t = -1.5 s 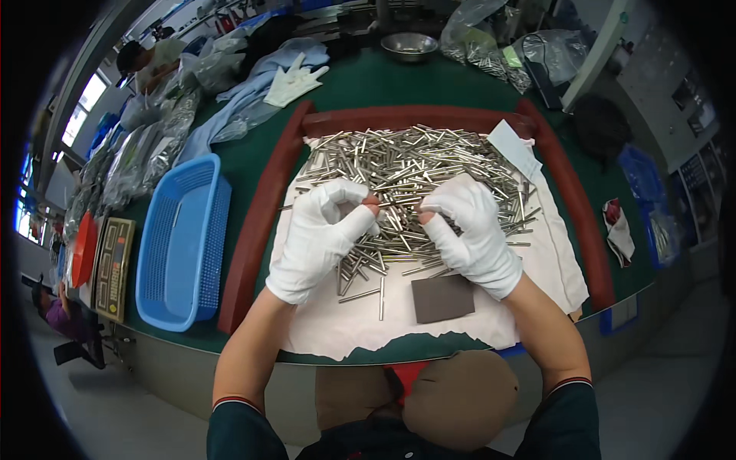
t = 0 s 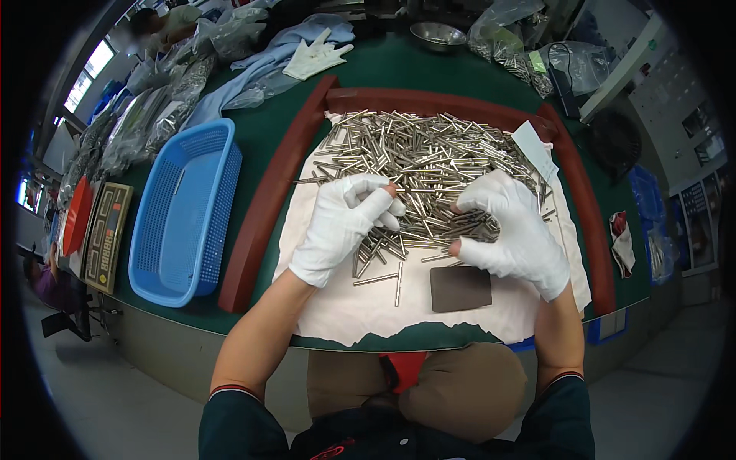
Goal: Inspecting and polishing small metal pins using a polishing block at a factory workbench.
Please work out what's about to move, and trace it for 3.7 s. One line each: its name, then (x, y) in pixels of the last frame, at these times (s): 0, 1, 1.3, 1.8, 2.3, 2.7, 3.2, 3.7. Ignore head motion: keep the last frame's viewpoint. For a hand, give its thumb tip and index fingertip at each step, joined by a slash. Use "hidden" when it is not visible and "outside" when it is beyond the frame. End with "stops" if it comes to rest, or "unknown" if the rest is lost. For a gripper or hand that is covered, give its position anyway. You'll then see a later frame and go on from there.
dark grey polishing block: (460, 287) (459, 201) (453, 205) (453, 219) (453, 222) (459, 214) (464, 213) (462, 208)
small metal pin: (405, 192) (418, 206) (420, 212) (420, 211) (419, 208) (420, 206) (421, 209) (429, 220)
left hand: (391, 188)/(396, 194) (404, 208)/(405, 206) (407, 214)/(407, 207) (408, 215)/(409, 207) (407, 212)/(408, 209) (405, 212)/(407, 209) (407, 210)/(409, 212) (413, 221)/(414, 229)
right hand: (451, 247)/(461, 209) (465, 228)/(458, 179) (461, 232)/(450, 187) (463, 245)/(450, 199) (463, 248)/(449, 201) (467, 245)/(452, 196) (471, 246)/(455, 195) (469, 236)/(457, 189)

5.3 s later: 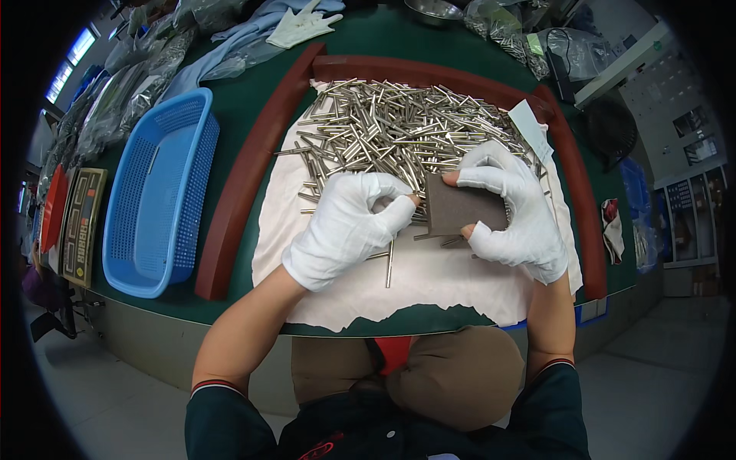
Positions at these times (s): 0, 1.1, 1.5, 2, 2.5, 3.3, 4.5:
dark grey polishing block: (462, 207) (470, 159) (451, 175) (448, 167) (486, 147) (450, 270) (450, 270)
small metal pin: (422, 201) (411, 171) (412, 174) (421, 188) (414, 175) (426, 172) (426, 183)
left hand: (411, 203)/(405, 215) (392, 172)/(392, 178) (398, 177)/(392, 178) (407, 187)/(401, 186) (399, 178)/(395, 173) (389, 168)/(392, 188) (400, 182)/(401, 191)
right hand: (468, 222)/(454, 173) (451, 180)/(484, 131) (430, 194)/(462, 142) (428, 185)/(460, 136) (459, 165)/(494, 121) (453, 183)/(457, 177) (442, 162)/(448, 194)

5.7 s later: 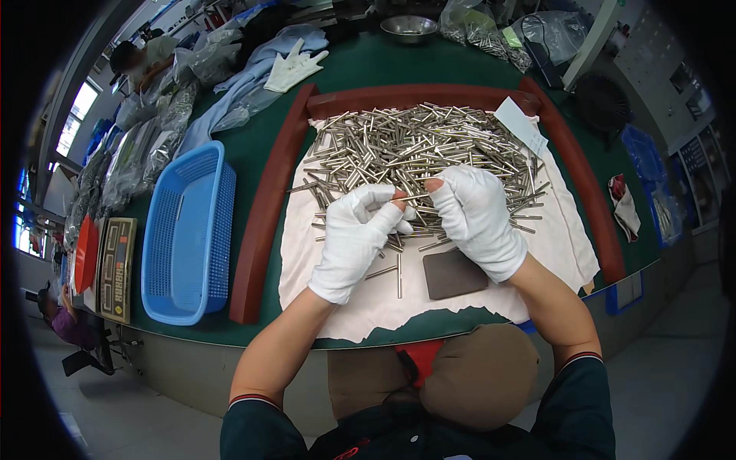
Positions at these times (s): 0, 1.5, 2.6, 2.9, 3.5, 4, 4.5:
small metal pin: (414, 197) (422, 211) (426, 208) (425, 211) (422, 213) (340, 204) (253, 197)
left hand: (398, 201)/(399, 193) (417, 216)/(415, 218) (409, 214)/(413, 219) (410, 210)/(415, 216) (407, 212)/(415, 216) (375, 217)/(377, 218) (241, 222)/(237, 208)

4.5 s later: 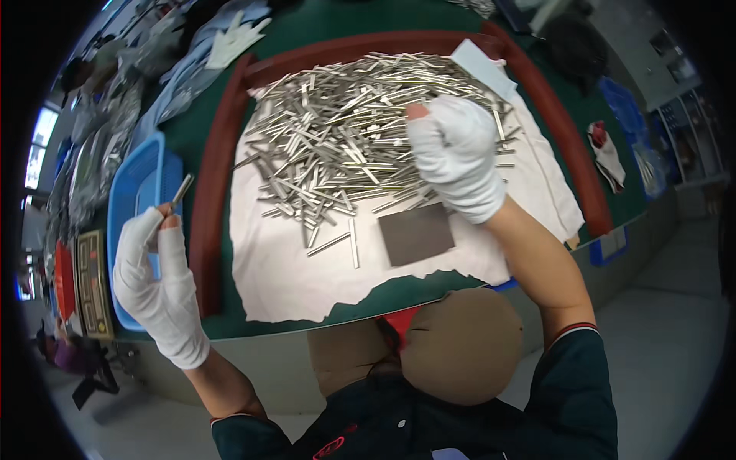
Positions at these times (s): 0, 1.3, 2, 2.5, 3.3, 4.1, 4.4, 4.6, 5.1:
small metal pin: (182, 191) (142, 256) hidden hidden hidden hidden hidden hidden hidden
small metal pin: hidden (293, 221) (294, 220) (288, 236) (295, 263) stops
left hand: (172, 221)/(164, 207) (284, 245)/(277, 239) (283, 245)/(280, 242) (278, 261)/(271, 258) (290, 293)/(285, 291) (289, 289)/(285, 290) (290, 293)/(285, 288) (295, 291)/(290, 286) (286, 289)/(278, 237)
right hand: (397, 115)/(423, 140) (369, 139)/(398, 151) (383, 136)/(412, 148) (374, 140)/(406, 154) (376, 149)/(401, 156) (402, 220)/(393, 174) (435, 252)/(407, 194) (443, 246)/(407, 199) (445, 250)/(407, 214)

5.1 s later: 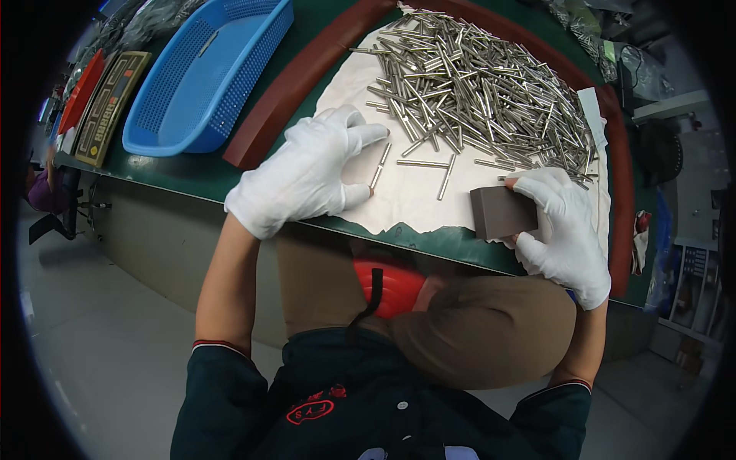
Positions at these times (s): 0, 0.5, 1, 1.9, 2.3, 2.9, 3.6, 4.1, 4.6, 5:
dark grey polishing block: (504, 212) (510, 214) (573, 234) (603, 253) (606, 272) (587, 272) (583, 262) (590, 255) stops
small metal pin: (379, 167) (384, 163) (378, 165) (478, 217) (565, 241) (561, 253) (570, 246) stops
left hand: (353, 186)/(378, 132) (366, 184)/(375, 133) (364, 186)/(369, 139) (457, 235)/(480, 183) (555, 248)/(570, 219) (555, 227)/(568, 230) (567, 235)/(570, 232) stops
right hand: (522, 237)/(518, 187) (483, 251)/(537, 189) (595, 264)/(583, 198) (618, 289)/(613, 234) (599, 295)/(624, 268) (572, 295)/(604, 267) (569, 283)/(597, 252) (574, 276)/(601, 247) stops

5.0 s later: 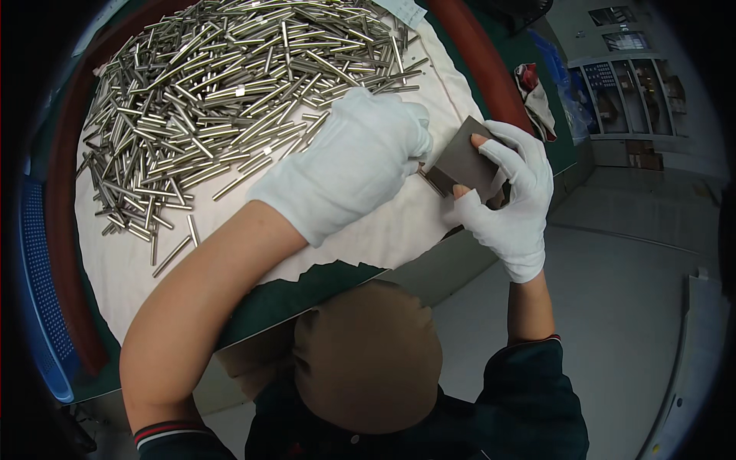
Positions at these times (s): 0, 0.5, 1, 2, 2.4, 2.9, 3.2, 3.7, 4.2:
dark grey polishing block: (463, 162) (459, 165) (454, 165) (462, 162) (458, 160) (450, 157) (455, 165) (472, 163) (453, 183)
left hand: (409, 161)/(409, 158) (405, 161)/(407, 157) (404, 161)/(404, 157) (402, 160)/(404, 157) (399, 160)/(399, 157) (389, 165)/(394, 158) (389, 166)/(394, 160) (400, 159)/(400, 156) (400, 159)/(400, 154)
right hand: (456, 199)/(470, 149) (453, 200)/(469, 147) (454, 193)/(466, 142) (460, 197)/(468, 146) (457, 194)/(462, 143) (450, 196)/(460, 144) (450, 201)/(460, 148) (474, 196)/(478, 142) (456, 229)/(457, 172)

